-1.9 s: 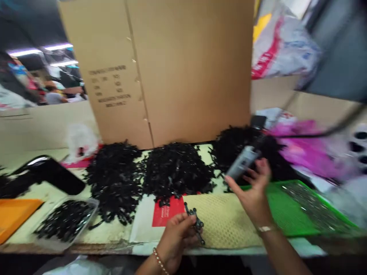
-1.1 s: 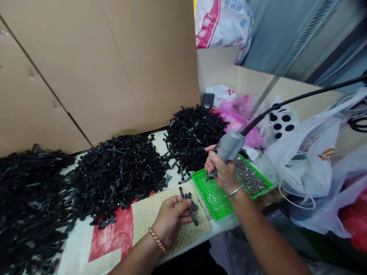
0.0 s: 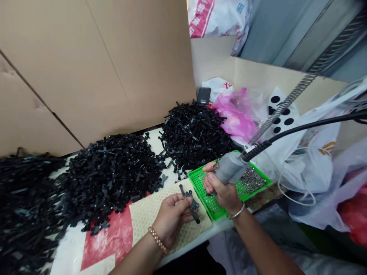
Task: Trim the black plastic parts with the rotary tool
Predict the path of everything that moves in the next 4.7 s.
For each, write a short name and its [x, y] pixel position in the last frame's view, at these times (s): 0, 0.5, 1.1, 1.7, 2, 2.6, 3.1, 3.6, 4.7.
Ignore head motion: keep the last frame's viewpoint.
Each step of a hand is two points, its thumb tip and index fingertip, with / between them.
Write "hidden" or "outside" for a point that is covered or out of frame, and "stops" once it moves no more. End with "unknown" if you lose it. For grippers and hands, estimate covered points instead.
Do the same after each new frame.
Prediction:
grey corded rotary tool: [227, 170] [226, 171] [236, 169] [217, 161] [218, 162] [216, 162] [209, 165] [200, 163] [229, 174]
right hand: [208, 173]/[206, 171] [207, 174]/[205, 171] [214, 169]/[211, 166] [198, 163]/[194, 161] [198, 163]/[195, 161] [196, 165]/[193, 162] [190, 169]/[189, 166] [181, 170]/[182, 170] [209, 174]/[209, 172]

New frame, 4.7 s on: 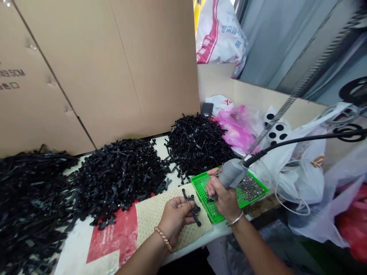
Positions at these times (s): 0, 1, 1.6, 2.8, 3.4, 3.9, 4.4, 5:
grey corded rotary tool: [228, 176] [232, 174] [223, 175] [226, 177] [221, 178] [216, 185] [235, 172] [230, 179]
right hand: [211, 176]/[211, 175] [215, 174]/[214, 172] [207, 178]/[203, 177] [208, 179]/[204, 177] [205, 182]/[201, 179] [196, 195]/[193, 192] [218, 173]/[216, 170] [213, 179]/[212, 176]

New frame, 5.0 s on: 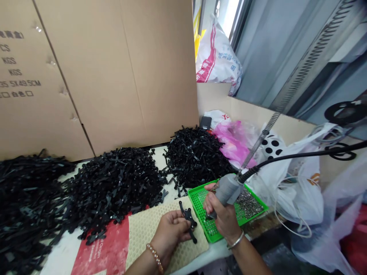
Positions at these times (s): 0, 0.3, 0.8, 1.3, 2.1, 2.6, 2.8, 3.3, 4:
grey corded rotary tool: [226, 192] [225, 191] [225, 192] [221, 186] [193, 168] [193, 168] [193, 168] [193, 168] [219, 183]
right hand: [209, 192]/[209, 189] [208, 192]/[208, 189] [208, 193]/[207, 190] [207, 200]/[204, 188] [202, 211]/[194, 208] [209, 218]/[196, 209] [209, 219]/[196, 210] [213, 187]/[219, 169] [203, 185]/[203, 181]

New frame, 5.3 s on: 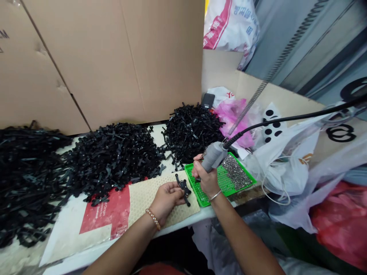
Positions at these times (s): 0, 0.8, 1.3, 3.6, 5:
black plastic hinged assembly: [184, 189] [183, 189] [183, 189] hidden outside

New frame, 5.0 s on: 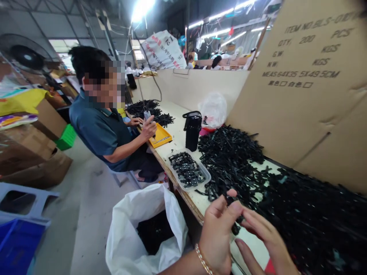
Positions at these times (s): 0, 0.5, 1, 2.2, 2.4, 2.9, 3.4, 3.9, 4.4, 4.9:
black plastic hinged assembly: [235, 212] [211, 187] [219, 191] [185, 173] [185, 175] [182, 177] [179, 173] [179, 171] [178, 170] hidden
left hand: [235, 201]/[231, 193] [209, 181]/[207, 174] [174, 164]/[175, 160] [169, 165]/[170, 160] [170, 165]/[170, 160] [169, 165]/[169, 160] [170, 166]/[169, 161] [170, 166]/[170, 161] [169, 166]/[170, 161] [171, 165]/[173, 161]
right hand: [238, 239]/[238, 213] [211, 197]/[210, 189] [219, 203]/[219, 194] [181, 174]/[179, 165] [181, 175]/[179, 167] [184, 182]/[181, 173] [180, 178]/[178, 170] [178, 174]/[177, 166] [180, 173]/[176, 168] [178, 170]/[174, 167]

